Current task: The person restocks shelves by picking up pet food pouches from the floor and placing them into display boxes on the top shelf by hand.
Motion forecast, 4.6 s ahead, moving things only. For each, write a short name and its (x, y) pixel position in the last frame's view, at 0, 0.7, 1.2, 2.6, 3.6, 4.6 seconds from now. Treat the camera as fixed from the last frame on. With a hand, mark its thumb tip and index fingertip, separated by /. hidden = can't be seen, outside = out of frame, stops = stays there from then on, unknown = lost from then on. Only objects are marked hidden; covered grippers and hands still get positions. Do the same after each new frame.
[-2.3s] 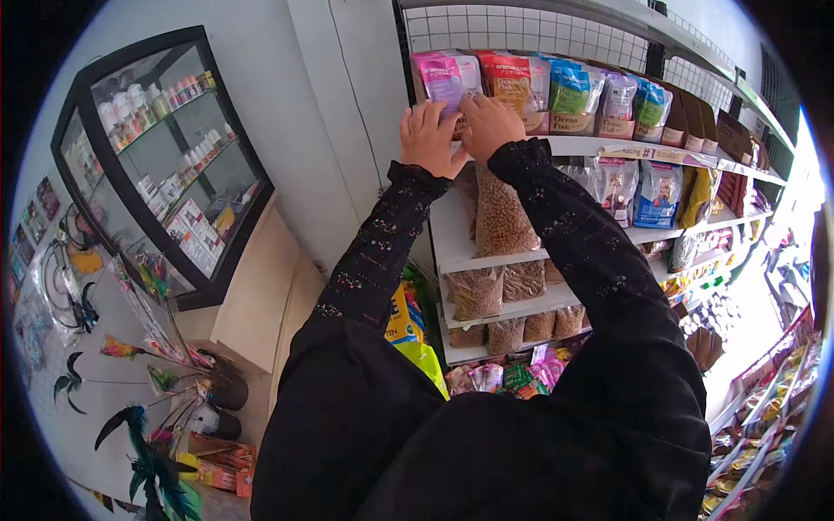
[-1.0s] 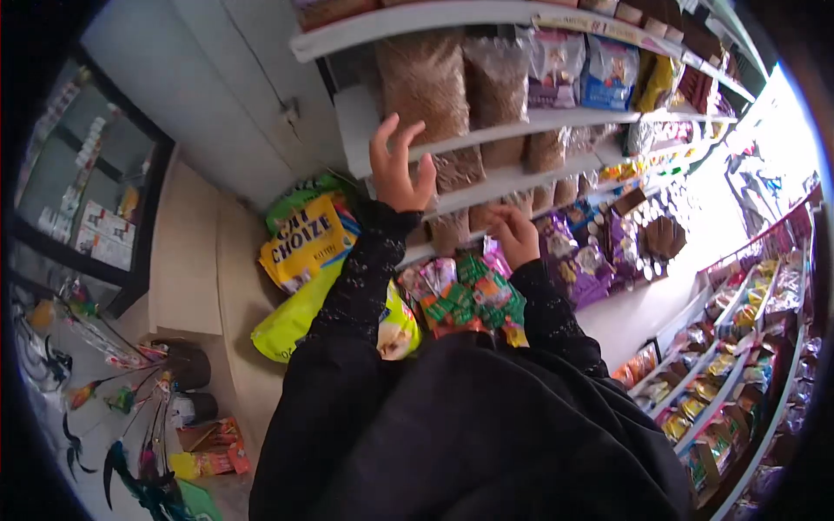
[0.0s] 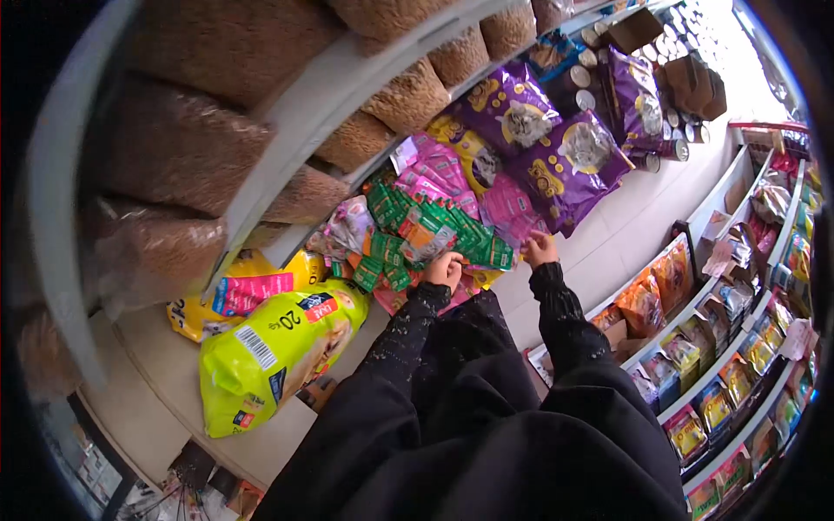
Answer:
pink and lilac cat food pouch: (511, 212) (504, 205) (485, 237) hidden hidden hidden
left hand: (458, 264)/(459, 257) (472, 237)/(471, 233) (461, 240)/(464, 243) unknown
right hand: (525, 237)/(530, 229) (516, 212)/(518, 211) (500, 264)/(497, 260) unknown

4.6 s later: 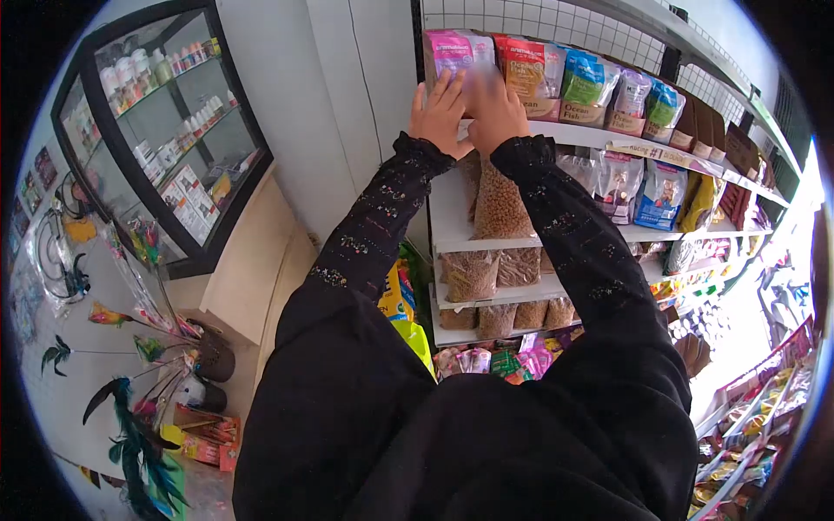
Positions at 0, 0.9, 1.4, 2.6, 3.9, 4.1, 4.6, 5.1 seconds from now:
pink and lilac cat food pouch: hidden (565, 398) (565, 398) (565, 398) (565, 398) (562, 394) (561, 387) (573, 383)
left hand: (473, 133)/(472, 88) (482, 127)/(482, 88) (487, 140)/(482, 93) (584, 332)/(593, 313) (553, 402)/(551, 400) (553, 403)/(551, 401) (555, 398)/(553, 387) (566, 384)/(568, 379)
right hand: (479, 116)/(480, 79) (572, 519)/(575, 516) outside (614, 474)/(617, 463) (572, 406)/(573, 405) (563, 404)/(568, 402) (563, 395)/(572, 392) (578, 392)/(578, 389)

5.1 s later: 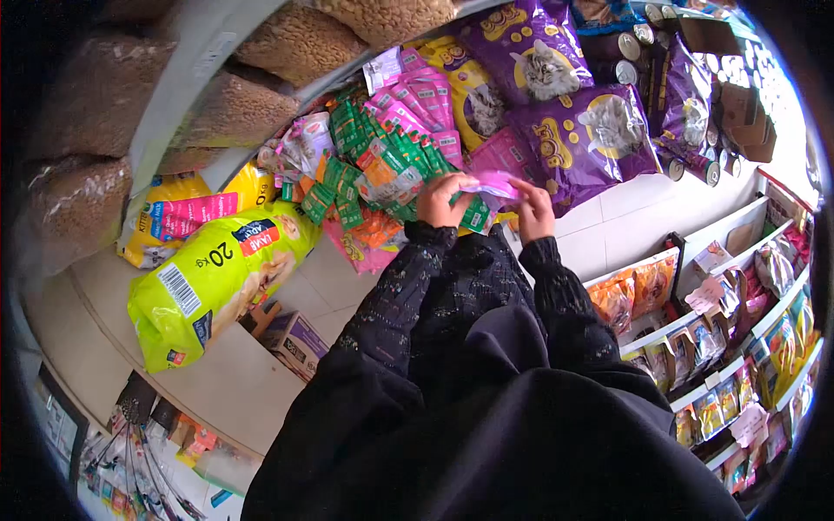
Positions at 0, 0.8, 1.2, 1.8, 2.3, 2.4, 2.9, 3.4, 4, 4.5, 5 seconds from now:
pink and lilac cat food pouch: (491, 186) outside hidden hidden hidden hidden hidden hidden hidden hidden hidden
left hand: (471, 194)/(471, 182) outside/(258, 507) unknown
right hand: (513, 199)/(515, 183) outside unknown

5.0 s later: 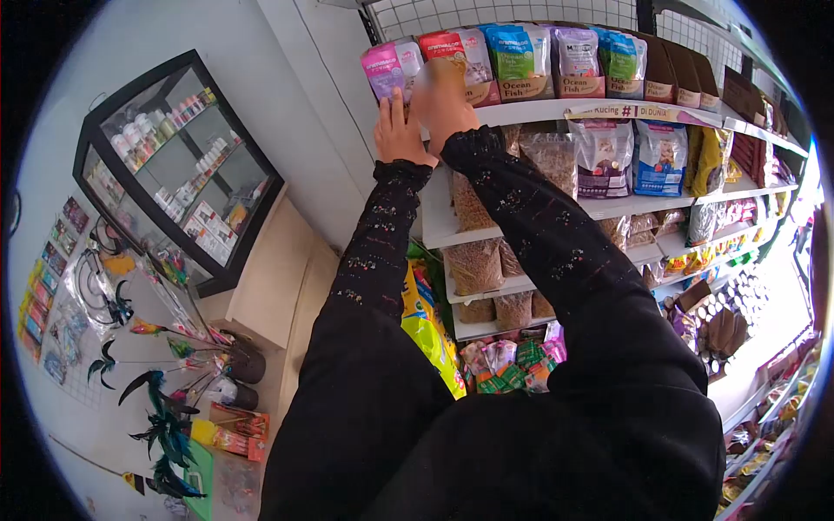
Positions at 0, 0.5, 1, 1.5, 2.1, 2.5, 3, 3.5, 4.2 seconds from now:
pink and lilac cat food pouch: hidden hidden (593, 386) (593, 386) (591, 391) (589, 394) (582, 385) (614, 364) (571, 300)
left hand: (432, 144)/(416, 96) (442, 148)/(414, 110) (532, 350)/(530, 337) (564, 403)/(563, 400) (572, 397)/(572, 396) (574, 394)/(572, 393) (567, 383)/(567, 388) (601, 372)/(600, 367) (554, 326)/(552, 315)
right hand: (429, 121)/(421, 90) (530, 247)/(521, 222) (620, 371)/(616, 369) (601, 394)/(600, 394) (594, 400)/(599, 396) (594, 396)/(596, 397) (588, 389)/(589, 386) (619, 380)/(624, 374) (587, 320)/(593, 298)

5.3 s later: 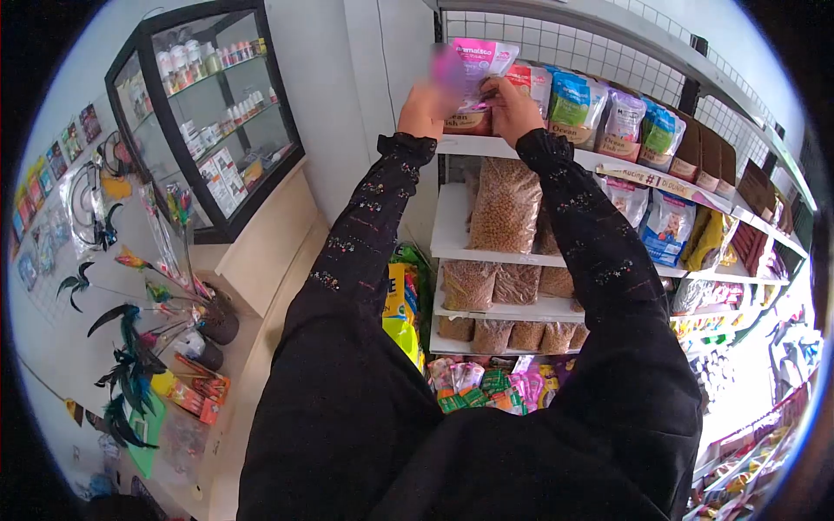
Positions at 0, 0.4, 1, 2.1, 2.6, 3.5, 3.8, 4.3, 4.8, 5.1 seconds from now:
pink and lilac cat food pouch: (477, 72) (466, 74) (478, 70) (468, 74) (468, 73) (461, 85) stops
left hand: (438, 105)/(448, 98) (438, 109)/(445, 101) (445, 100)/(445, 86) (453, 112)/(454, 88) (486, 142)/(484, 94) (473, 152)/(478, 109) (485, 135)/(486, 90) (490, 144)/(484, 98) (487, 146)/(486, 101) (474, 165)/(476, 122)
right hand: (501, 107)/(490, 87) (495, 105)/(485, 91) (498, 106)/(491, 92) (491, 110)/(486, 94) (491, 119)/(491, 97) (488, 142)/(489, 114) (492, 141)/(489, 112) (493, 144)/(492, 115) (493, 148)/(490, 114) (524, 167)/(517, 130)

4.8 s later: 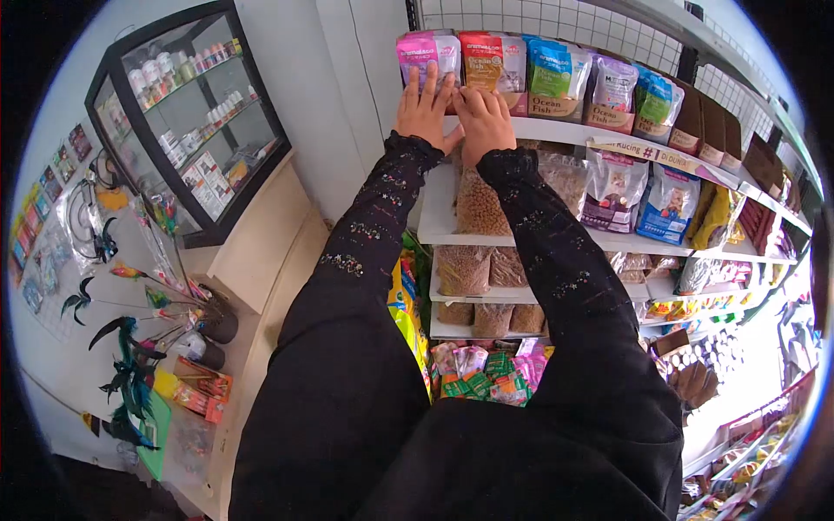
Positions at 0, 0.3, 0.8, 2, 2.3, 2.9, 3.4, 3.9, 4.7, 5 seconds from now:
pink and lilac cat food pouch: hidden hidden hidden (554, 417) (550, 424) (558, 404) (599, 372) (571, 327) (515, 84) (447, 42)
left hand: (461, 126)/(453, 77) (449, 147)/(445, 101) (518, 363)/(520, 347) (541, 420)/(542, 412) (537, 425)/(540, 415) (549, 404)/(558, 394) (589, 368)/(589, 363) (562, 336)/(548, 347) (426, 135)/(410, 109) (425, 83)/(377, 57)
right hand: (467, 127)/(460, 91) (499, 145)/(486, 105) (568, 370)/(572, 359) (546, 430)/(554, 430) (544, 435)/(553, 437) (568, 417)/(565, 415) (618, 370)/(616, 364) (582, 345)/(584, 331) (513, 115)/(519, 85) (458, 56)/(464, 40)

